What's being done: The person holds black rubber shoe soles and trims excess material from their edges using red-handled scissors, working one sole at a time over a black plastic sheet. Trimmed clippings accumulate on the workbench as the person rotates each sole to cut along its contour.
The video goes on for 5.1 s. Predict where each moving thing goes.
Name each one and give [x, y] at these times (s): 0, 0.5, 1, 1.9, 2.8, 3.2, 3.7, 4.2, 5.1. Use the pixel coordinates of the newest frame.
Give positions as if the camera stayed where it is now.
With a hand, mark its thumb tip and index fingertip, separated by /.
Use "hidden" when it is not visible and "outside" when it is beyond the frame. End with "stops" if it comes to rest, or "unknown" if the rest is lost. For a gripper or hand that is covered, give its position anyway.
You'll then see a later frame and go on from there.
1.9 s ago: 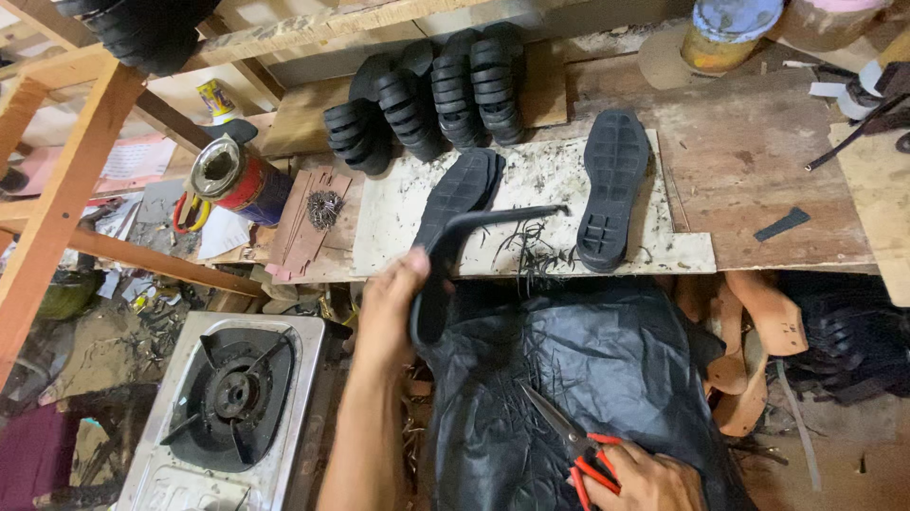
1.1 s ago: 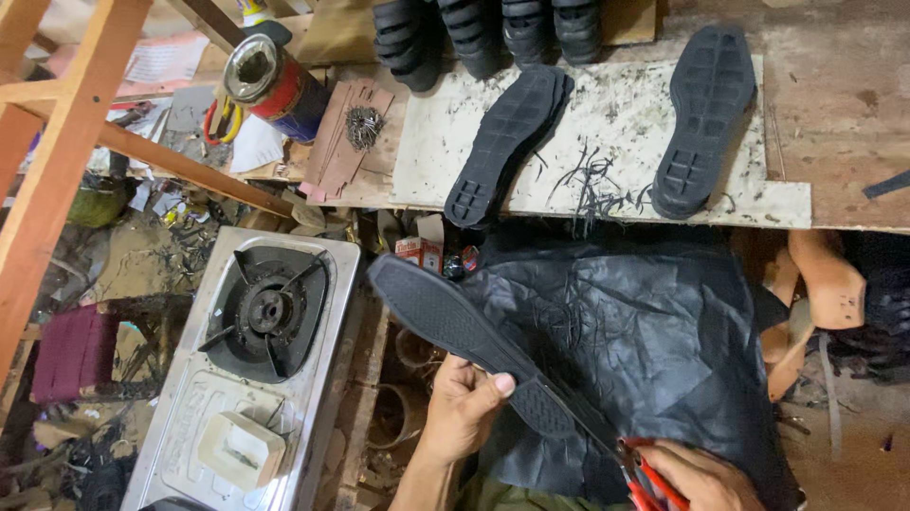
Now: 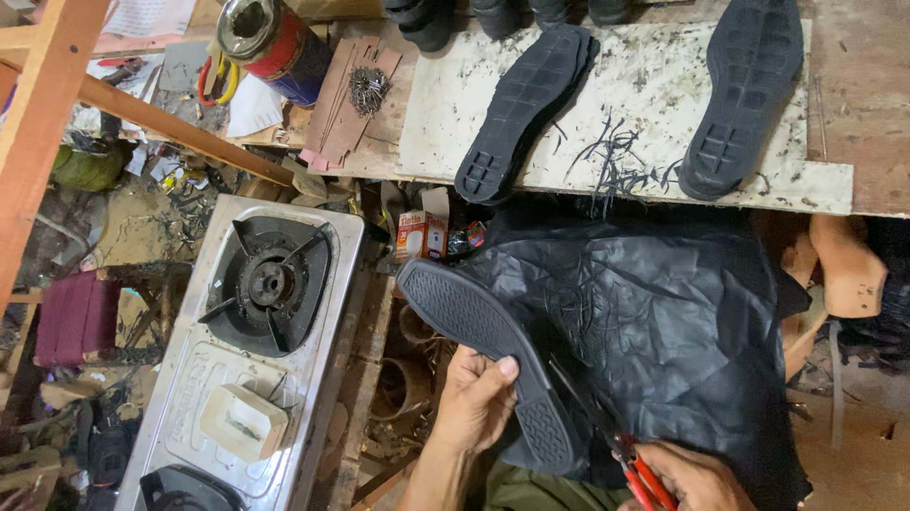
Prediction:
red-handled scissors: [620, 446] [611, 450] [612, 438] [618, 451] [606, 431] [598, 428] [605, 426] [617, 428] [615, 431]
black rubber shoe sole: [498, 352] [525, 378] [546, 389] [545, 387] [536, 403] [537, 405] [535, 403] [508, 384] [515, 416]
left hand: [511, 363]/[508, 328] [539, 393]/[542, 345] [552, 408]/[559, 366] [511, 361]/[505, 324] [513, 389]/[513, 349] [521, 396]/[523, 355] [519, 400]/[524, 364] [489, 368]/[498, 343] [510, 414]/[516, 392]
right hand: [629, 501]/[621, 448] [613, 497]/[611, 452] [614, 483]/[614, 432] [612, 495]/[630, 480] [600, 489]/[614, 431] [594, 484]/[606, 425] [601, 485]/[609, 423] [630, 479]/[620, 434] [621, 501]/[630, 421]

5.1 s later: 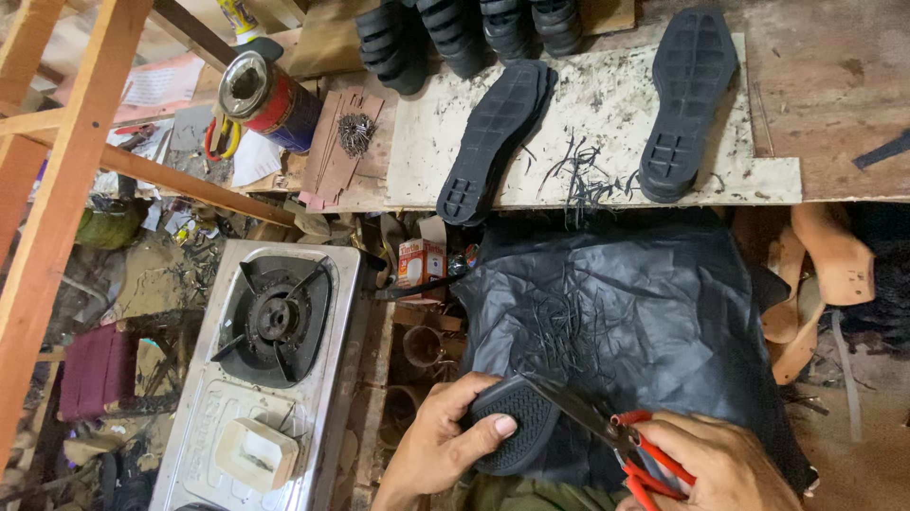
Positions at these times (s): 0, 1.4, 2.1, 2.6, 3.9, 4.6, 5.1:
red-handled scissors: [619, 434] [652, 436] [615, 406] [615, 440] [625, 455] [626, 460] [624, 464]
black rubber shoe sole: [515, 423] [530, 452] [539, 417] [454, 378] [468, 391] [486, 401] [487, 400]
left hand: [508, 421]/[514, 400] [526, 458]/[540, 433] [527, 425]/[530, 393] [466, 393]/[458, 366] [487, 417]/[490, 395] [488, 430]/[487, 374] [478, 402]/[472, 372]
right hand: [631, 504]/[632, 423] [662, 500]/[657, 451] [604, 468]/[619, 443] [622, 509]/[617, 426] outside/[629, 445] outside/[625, 451] outside/[622, 453]

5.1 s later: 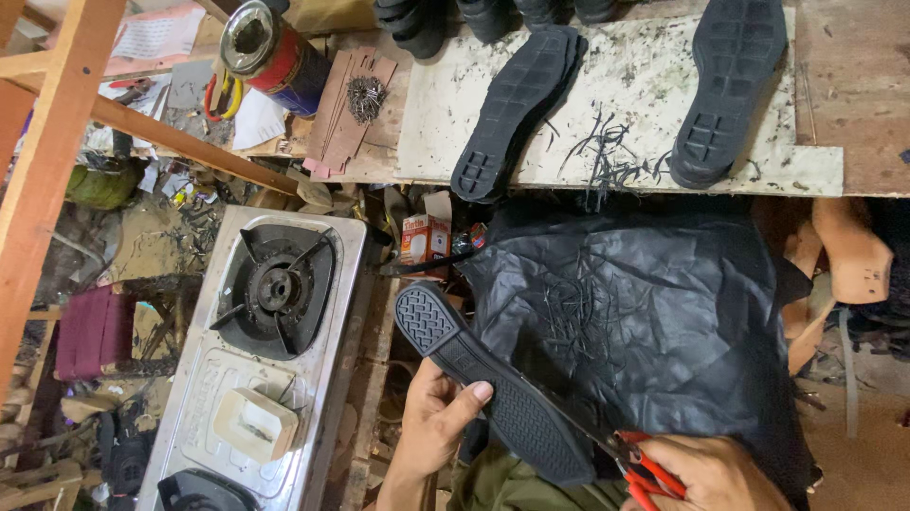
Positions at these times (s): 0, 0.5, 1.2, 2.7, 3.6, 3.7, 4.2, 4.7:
red-handled scissors: [623, 451] [620, 457] [617, 458] [609, 438] [610, 396] [604, 393] [616, 393] [669, 418]
black rubber shoe sole: [491, 383] [505, 399] [513, 401] [550, 413] [519, 376] [529, 384] [531, 393] [530, 404]
left hand: [482, 385]/[477, 354] [497, 400]/[492, 365] [490, 388]/[506, 360] [546, 407]/[544, 361] [471, 348]/[491, 315] [486, 365]/[506, 327] [506, 374]/[525, 352] [507, 400]/[528, 360]
right hand: [637, 506]/[621, 440] [645, 501]/[620, 449] [633, 506]/[613, 451] [606, 451]/[610, 416] [604, 452]/[620, 375] [594, 450]/[609, 372] [612, 463]/[621, 385] [680, 463]/[677, 411]

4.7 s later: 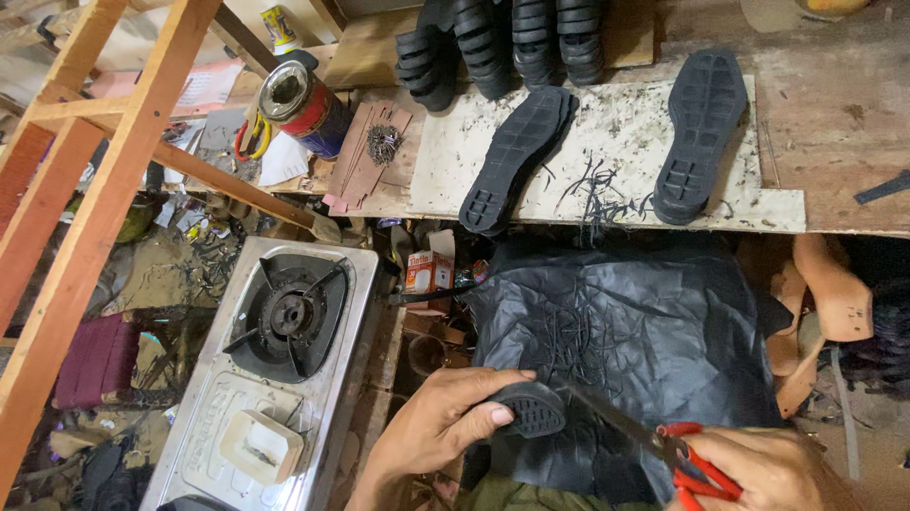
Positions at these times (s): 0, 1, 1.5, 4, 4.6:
red-handled scissors: [665, 446] [646, 416] [634, 404] hidden [643, 418]
black rubber shoe sole: [529, 419] [508, 421] [526, 426] [701, 133] [701, 133]
black rubber shoe sole: [515, 158] [515, 158] [515, 158] [563, 226] [464, 304]
left hand: [507, 413]/[528, 379] [461, 344]/[532, 333] [491, 359]/[550, 375] [566, 269]/[582, 264] [504, 342]/[506, 318]
right hand: [678, 491]/[673, 439] [639, 478]/[653, 409] [635, 452]/[646, 401] unknown

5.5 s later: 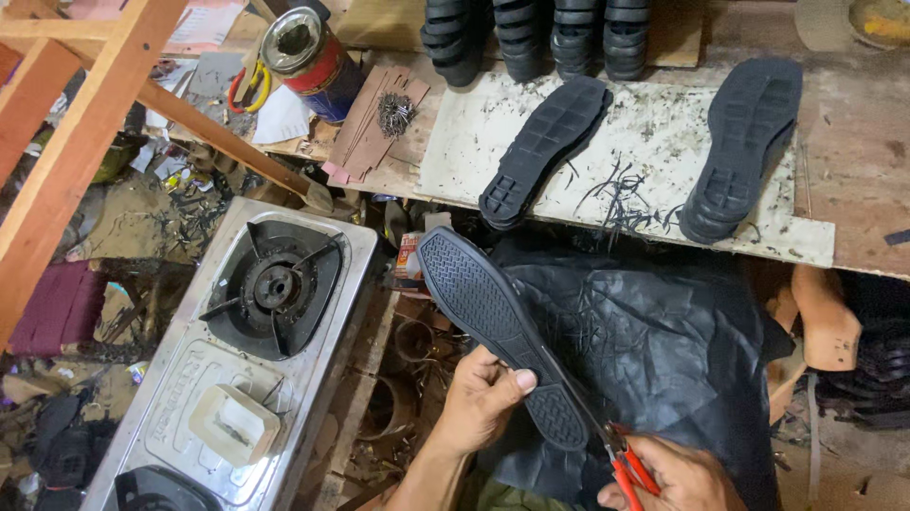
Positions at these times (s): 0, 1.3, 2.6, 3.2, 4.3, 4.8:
red-handled scissors: [614, 441] [606, 445] [595, 428] [591, 440] [599, 434] [605, 433]
black rubber shoe sole: [500, 332] [538, 379] [534, 403] [532, 412] [530, 417] [530, 408]
left hand: [531, 378]/[536, 350] [551, 413]/[552, 364] [523, 392]/[520, 352] [521, 410]/[523, 372] [515, 402]/[526, 370] [509, 387]/[519, 364]
right hand: [606, 493]/[618, 439] [604, 487]/[608, 438] [579, 478]/[602, 417] [586, 492]/[599, 432] [590, 497]/[605, 433] [594, 488]/[611, 432]

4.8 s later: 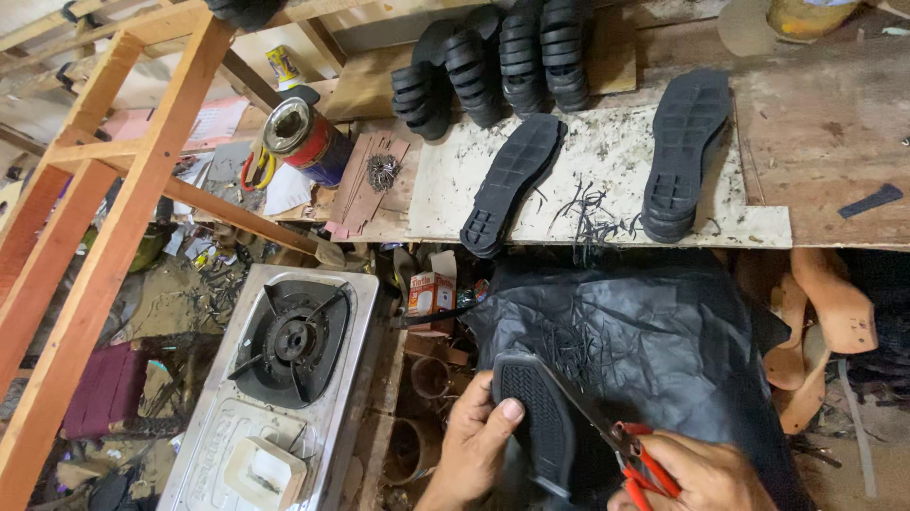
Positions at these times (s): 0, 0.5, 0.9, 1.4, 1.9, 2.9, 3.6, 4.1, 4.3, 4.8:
red-handled scissors: [624, 441] [625, 445] [627, 450] [640, 466] [615, 406] [627, 457] [634, 470] [628, 470] [631, 480] [634, 485]
black rubber shoe sole: [537, 422] [521, 431] [519, 435] [518, 443] [567, 447] [474, 384] [484, 394] [496, 406] [495, 411] [497, 414]
left hand: [514, 403]/[523, 380] [508, 420]/[522, 399] [508, 425]/[523, 404] [503, 435]/[522, 419] [560, 473]/[566, 430] [490, 410]/[481, 375] [505, 435]/[501, 385] [495, 411]/[483, 375] [493, 414]/[485, 382] [495, 421]/[488, 391]
right hand: [621, 500]/[630, 439] [634, 510]/[631, 437] outside/[632, 442] outside/[657, 478] [601, 450]/[633, 447] outside/[631, 441] outside/[635, 466] outside/[632, 457] outside/[631, 468] outside/[631, 476]

